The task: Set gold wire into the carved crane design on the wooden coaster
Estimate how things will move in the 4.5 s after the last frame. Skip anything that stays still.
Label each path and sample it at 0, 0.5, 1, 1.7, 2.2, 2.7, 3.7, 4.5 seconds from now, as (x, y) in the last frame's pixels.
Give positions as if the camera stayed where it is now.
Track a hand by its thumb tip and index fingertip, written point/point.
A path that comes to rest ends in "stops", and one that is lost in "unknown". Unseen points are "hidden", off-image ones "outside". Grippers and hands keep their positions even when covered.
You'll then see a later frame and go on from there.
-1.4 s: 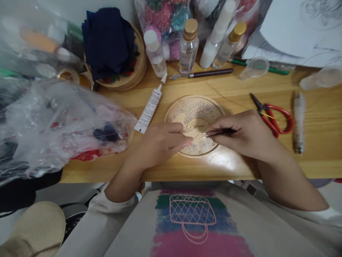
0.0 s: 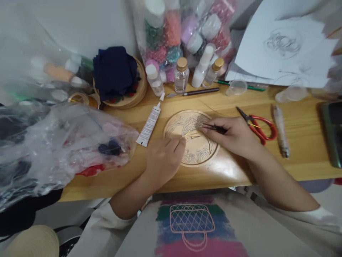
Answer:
black tweezers: (214, 128) (228, 119) (218, 124) (187, 117) (190, 126) (212, 112) (205, 126) (208, 130)
small bent gold wire piece: (191, 135) (191, 135) hidden hidden hidden (197, 105) (188, 128) (189, 134)
left hand: (183, 142)/(182, 144) (185, 153)/(190, 146) (155, 140)/(166, 133) (160, 149)/(170, 144) (163, 167)/(174, 166) (132, 144)/(138, 157) (181, 131)/(184, 132) (179, 141)/(185, 139)
right hand: (201, 130)/(202, 134) (208, 121)/(214, 131) (212, 126)/(210, 119) (172, 123)/(183, 129) (177, 135)/(185, 138) (198, 114)/(211, 121) (192, 132)/(198, 135) (194, 140)/(202, 141)

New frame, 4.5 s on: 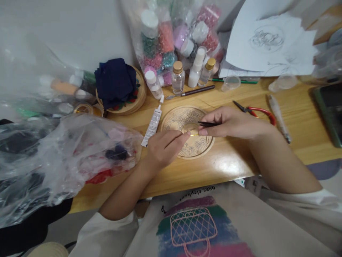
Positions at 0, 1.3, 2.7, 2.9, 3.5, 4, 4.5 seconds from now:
left hand: (183, 138)/(189, 136) (181, 131)/(183, 128) (180, 140)/(184, 130) stops
right hand: (197, 134)/(204, 136) (194, 124)/(203, 128) (194, 129)/(196, 131) stops

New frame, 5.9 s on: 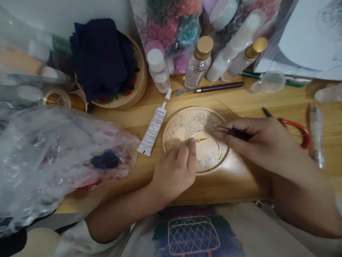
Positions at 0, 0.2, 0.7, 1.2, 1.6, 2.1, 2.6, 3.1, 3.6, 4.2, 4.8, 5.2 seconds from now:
black tweezers: (233, 133) (226, 135) (222, 137) (221, 137) (222, 137) (222, 134) (225, 133) (220, 137) (213, 139) stops
small bent gold wire piece: (199, 140) (199, 139) (199, 140) (199, 140) (199, 140) (199, 139) (200, 140) (199, 141) (195, 141) (194, 139) (194, 140) (191, 141)
right hand: (216, 135)/(216, 138) (214, 137)/(210, 140) (209, 139)/(209, 140) (208, 139)/(208, 139) (208, 139)/(208, 139) (209, 136)/(209, 138) (209, 133)/(210, 136) (206, 139)/(204, 140) (202, 142)/(196, 138) (200, 141)/(197, 138) (205, 141)/(197, 139) (203, 141)/(197, 139)

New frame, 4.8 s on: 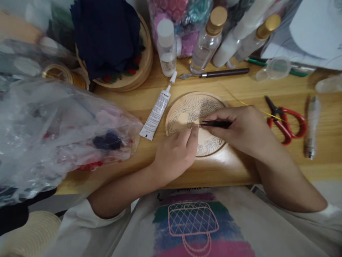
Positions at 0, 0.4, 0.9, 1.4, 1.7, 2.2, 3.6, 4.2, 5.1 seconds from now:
black tweezers: (215, 124) (216, 124) (216, 124) (219, 125) (223, 127) (284, 132) (261, 121) (320, 122) (320, 122)
red-handled scissors: (284, 121) (284, 121) (284, 121) (284, 121) (284, 121) (284, 121) (284, 121) (277, 121) (267, 121)
long gold wire: (248, 105) (248, 105) (248, 105) (248, 105) hidden hidden (268, 118) (305, 114) (281, 99)
small bent gold wire piece: (197, 124) (194, 125) (194, 124) (198, 123) (204, 128) (231, 143) hidden hidden hidden
left hand: (191, 136)/(195, 127) (191, 137)/(196, 128) (192, 137)/(198, 127) (193, 135)/(199, 124) (197, 137)/(199, 130) (227, 154)/(209, 110) unknown
right hand: (207, 126)/(200, 125) (206, 126)/(200, 125) (207, 126)/(199, 125) (208, 126)/(203, 127) (211, 129)/(207, 132) (240, 138)/(241, 140) (262, 130)/(259, 115) unknown

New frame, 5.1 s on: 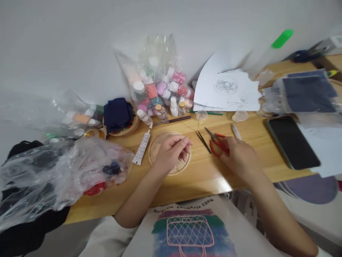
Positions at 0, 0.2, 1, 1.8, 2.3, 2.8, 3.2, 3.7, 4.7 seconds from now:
red-handled scissors: (216, 142) (219, 145) (225, 152) (218, 157) (218, 157) (219, 160) (218, 159) (219, 159) (234, 166)
long gold wire: (196, 131) (196, 128) (197, 113) (208, 116) (208, 116) (214, 124) (211, 130) (203, 136) (239, 138)
left hand: (193, 137)/(191, 145) (192, 134)/(190, 142) (189, 128)/(191, 138) (198, 130)/(201, 138) (197, 132)/(201, 142) (200, 134)/(203, 147) (200, 135)/(202, 147) (197, 130)/(203, 136) (215, 152)/(222, 145)
right hand: (225, 149)/(222, 146) (227, 154)/(226, 147) (223, 161)/(223, 155) (211, 158)/(218, 160) (212, 160)/(217, 160) (214, 164)/(220, 162) (213, 163)/(222, 163) (215, 162)/(221, 165) (220, 169)/(230, 169)

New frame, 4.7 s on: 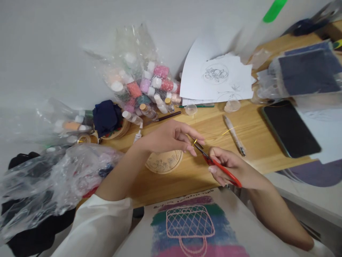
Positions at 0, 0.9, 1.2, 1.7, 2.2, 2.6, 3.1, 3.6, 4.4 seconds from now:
red-handled scissors: (216, 164) (248, 161) (229, 161) (214, 141) (200, 144) stops
long gold wire: (216, 136) (215, 138) (169, 140) stops
left hand: (198, 150)/(206, 142) (201, 139)/(214, 128) (183, 147)/(187, 142) (160, 166)/(159, 161) (154, 171)/(153, 169) (155, 174)/(155, 168) (152, 167)/(149, 165) (151, 170)/(145, 168) (151, 173)/(151, 175)
right hand: (206, 167)/(219, 165) (233, 156)/(242, 163) (225, 160)/(235, 164) (220, 145)/(222, 144) (208, 145)/(211, 142) (157, 178)/(154, 175) (155, 174)/(155, 177) (155, 172)/(155, 179) (156, 174)/(157, 179)

